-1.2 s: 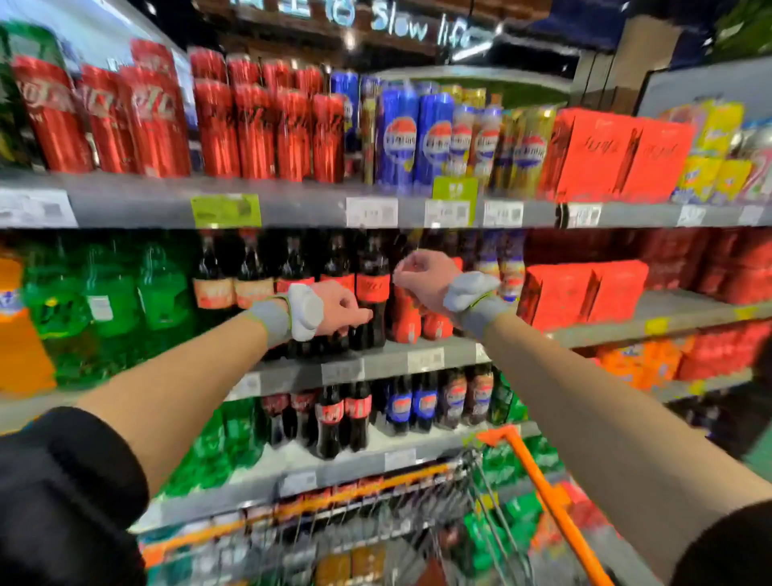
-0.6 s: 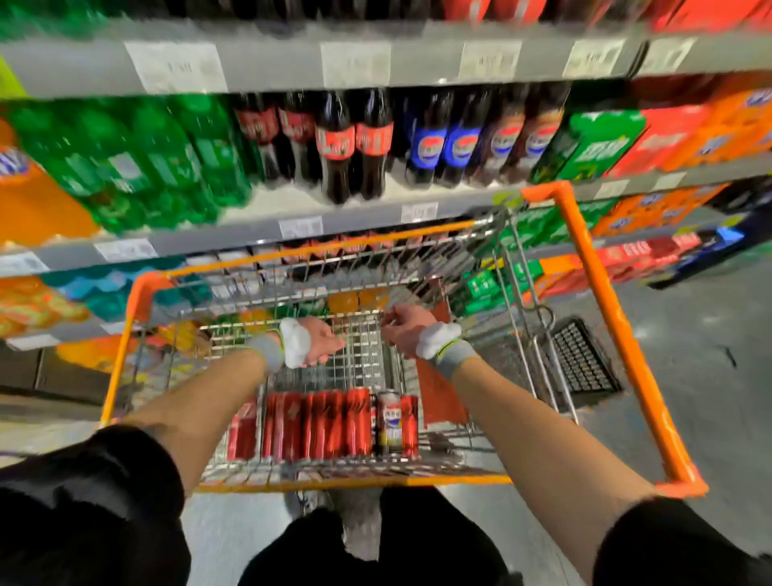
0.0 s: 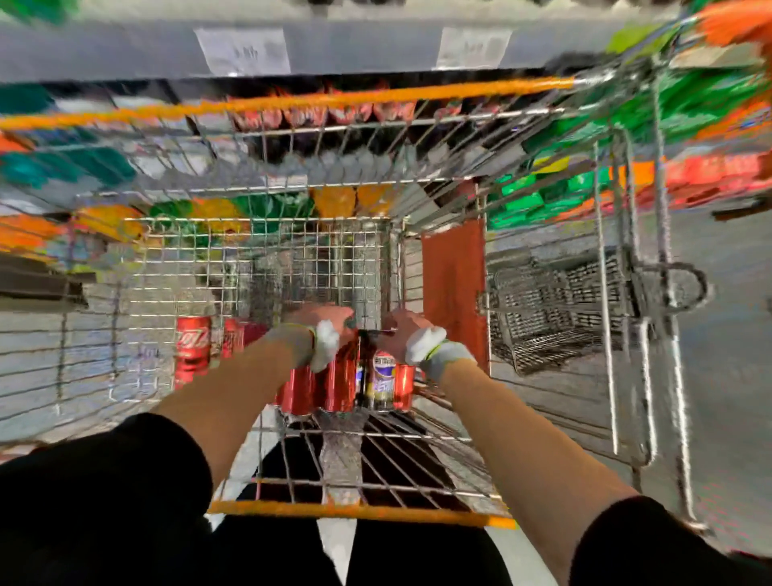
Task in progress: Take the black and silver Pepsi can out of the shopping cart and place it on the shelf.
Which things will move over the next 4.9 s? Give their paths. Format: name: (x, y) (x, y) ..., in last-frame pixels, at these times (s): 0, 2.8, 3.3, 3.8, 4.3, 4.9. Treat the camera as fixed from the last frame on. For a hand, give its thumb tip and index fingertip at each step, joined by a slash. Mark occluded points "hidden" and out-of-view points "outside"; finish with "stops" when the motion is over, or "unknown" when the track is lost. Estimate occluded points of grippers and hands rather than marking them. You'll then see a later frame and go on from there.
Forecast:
silver Pepsi can: (382, 378) (471, 224) hidden hidden hidden hidden
black Pepsi can: (361, 372) (319, 205) hidden hidden hidden hidden
left hand: (353, 329)/(346, 314) (442, 151)/(449, 127) unknown
right hand: (376, 339)/(386, 327) (370, 12)/(450, 38) unknown

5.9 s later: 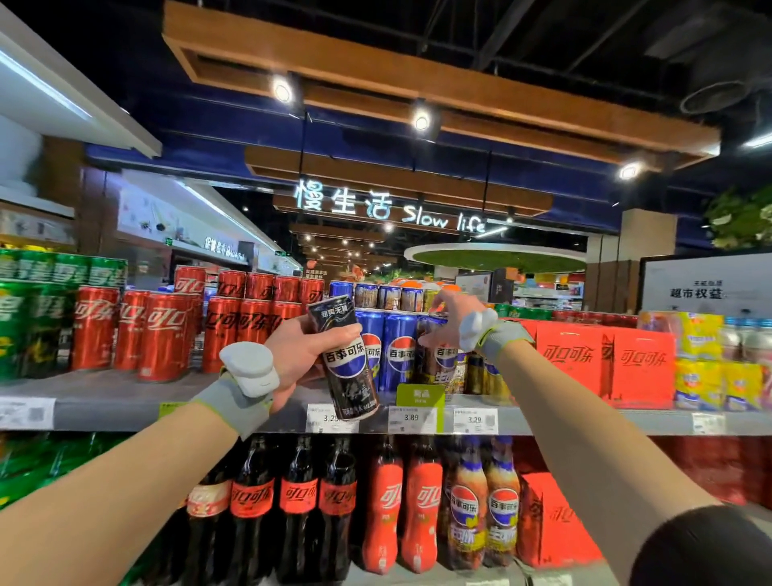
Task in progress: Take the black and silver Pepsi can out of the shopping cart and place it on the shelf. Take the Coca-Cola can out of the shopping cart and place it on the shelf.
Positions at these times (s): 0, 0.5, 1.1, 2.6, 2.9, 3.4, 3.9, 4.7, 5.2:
silver Pepsi can: (444, 354) (429, 359) hidden (429, 354) stops
black Pepsi can: (345, 359) (377, 358) (450, 335) (458, 360) stops
left hand: (358, 331)/(354, 326) (397, 330)/(387, 327) (471, 313)/(449, 283) (427, 323)/(446, 312) (411, 326)/(446, 304) (395, 407)/(419, 410) outside outside unknown
right hand: (420, 337)/(436, 307) (407, 333)/(428, 311) (451, 285)/(450, 279) (449, 326)/(461, 315) (458, 322)/(471, 316) (474, 385)/(476, 388) outside outside outside

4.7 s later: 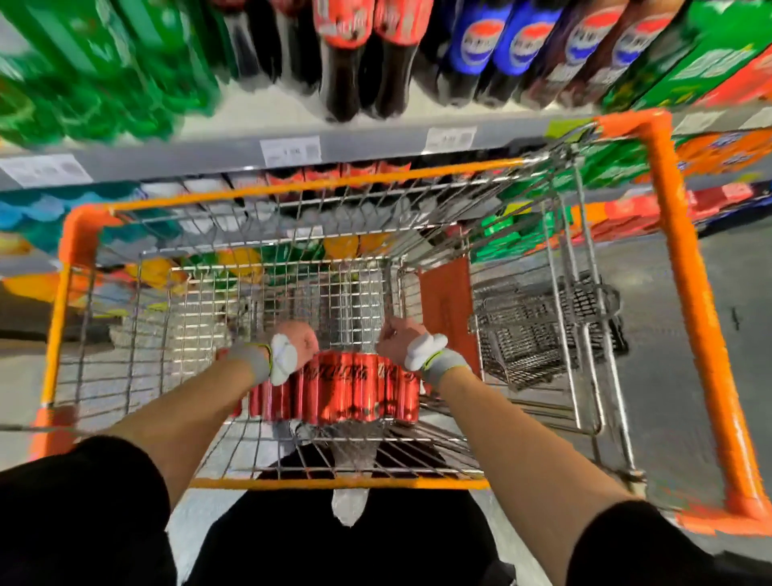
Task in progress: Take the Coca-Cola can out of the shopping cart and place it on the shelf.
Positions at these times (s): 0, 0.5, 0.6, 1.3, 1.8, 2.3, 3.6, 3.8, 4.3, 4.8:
red Coca-Cola can with black lettering: (343, 387) (322, 399) (319, 401) (308, 399) (257, 290) hidden hidden hidden hidden hidden
red Coca-Cola can with black lettering: (365, 387) (340, 388) (338, 391) (334, 389) (304, 265) hidden hidden hidden hidden hidden
right hand: (382, 336)/(384, 341) (346, 369)/(352, 354) (336, 370)/(344, 351) (327, 382)/(336, 350) (292, 243)/(305, 202) unknown

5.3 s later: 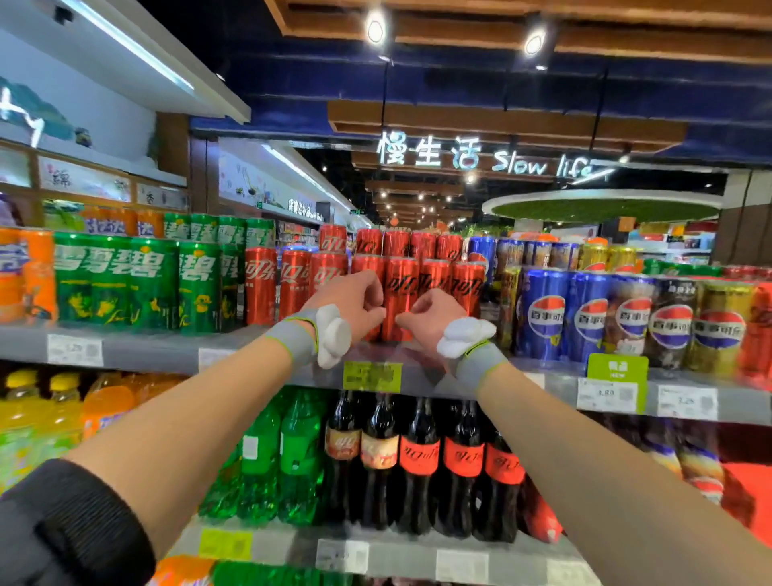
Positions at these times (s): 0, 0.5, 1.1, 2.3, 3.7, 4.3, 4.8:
red Coca-Cola can with black lettering: hidden hidden outside outside (412, 514) (438, 265) (441, 288)
red Coca-Cola can with black lettering: hidden hidden outside outside (469, 520) (487, 263) (480, 287)
left hand: (381, 311)/(378, 304) (381, 505)/(364, 507) outside outside (430, 442)/(424, 427) (454, 224)/(441, 209) (462, 258)/(447, 244)
right hand: (399, 318)/(411, 313) (400, 484)/(414, 500) outside outside (458, 470)/(446, 434) (480, 246)/(476, 211) (483, 271)/(469, 244)

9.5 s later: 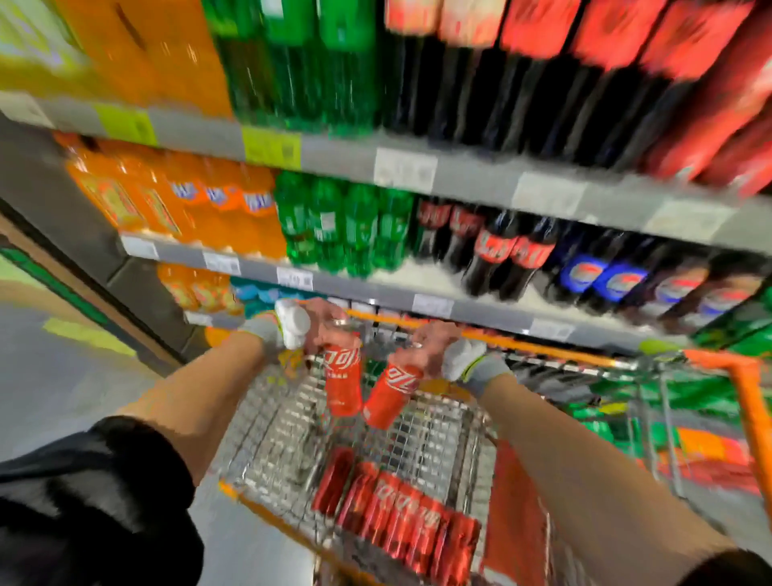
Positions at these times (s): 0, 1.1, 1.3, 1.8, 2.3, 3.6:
red Coca-Cola can with white lettering: (343, 369) outside hidden outside outside outside
red Coca-Cola can with white lettering: (393, 387) hidden hidden outside outside outside

